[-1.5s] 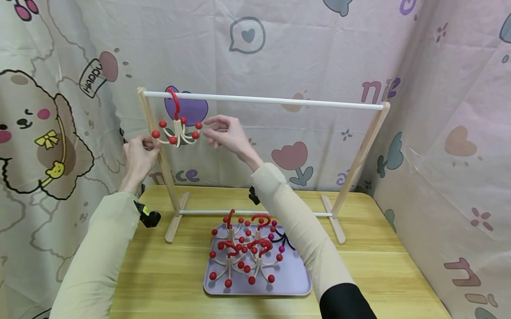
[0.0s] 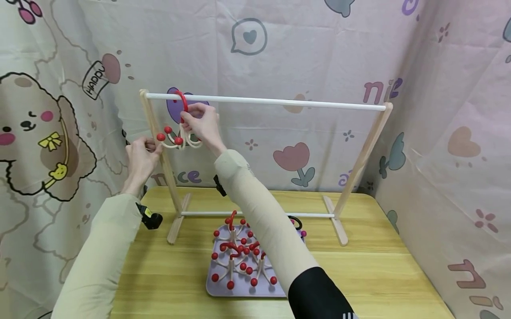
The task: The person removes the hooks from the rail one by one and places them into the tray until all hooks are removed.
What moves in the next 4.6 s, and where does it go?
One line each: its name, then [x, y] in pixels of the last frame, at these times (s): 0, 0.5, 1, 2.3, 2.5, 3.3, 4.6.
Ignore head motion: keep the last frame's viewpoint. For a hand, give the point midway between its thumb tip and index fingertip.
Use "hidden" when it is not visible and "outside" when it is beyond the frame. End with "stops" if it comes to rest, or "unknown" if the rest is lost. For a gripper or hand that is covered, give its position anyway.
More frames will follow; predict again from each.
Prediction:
cream multi-prong hanger with red hook and red ball tips: [183, 129] [197, 125] [200, 122] [266, 179] [274, 192] [294, 222] [297, 253]
right hand: [174, 111] [191, 110] [201, 109] [274, 171] [283, 184] [303, 214] [304, 246]

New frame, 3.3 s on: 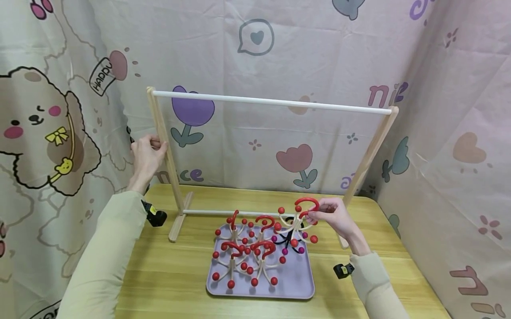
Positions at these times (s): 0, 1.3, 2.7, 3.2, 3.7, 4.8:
cream multi-prong hanger with red hook and red ball tips: [297, 223] [299, 254] [297, 264] stops
right hand: [306, 216] [306, 247] [303, 257] stops

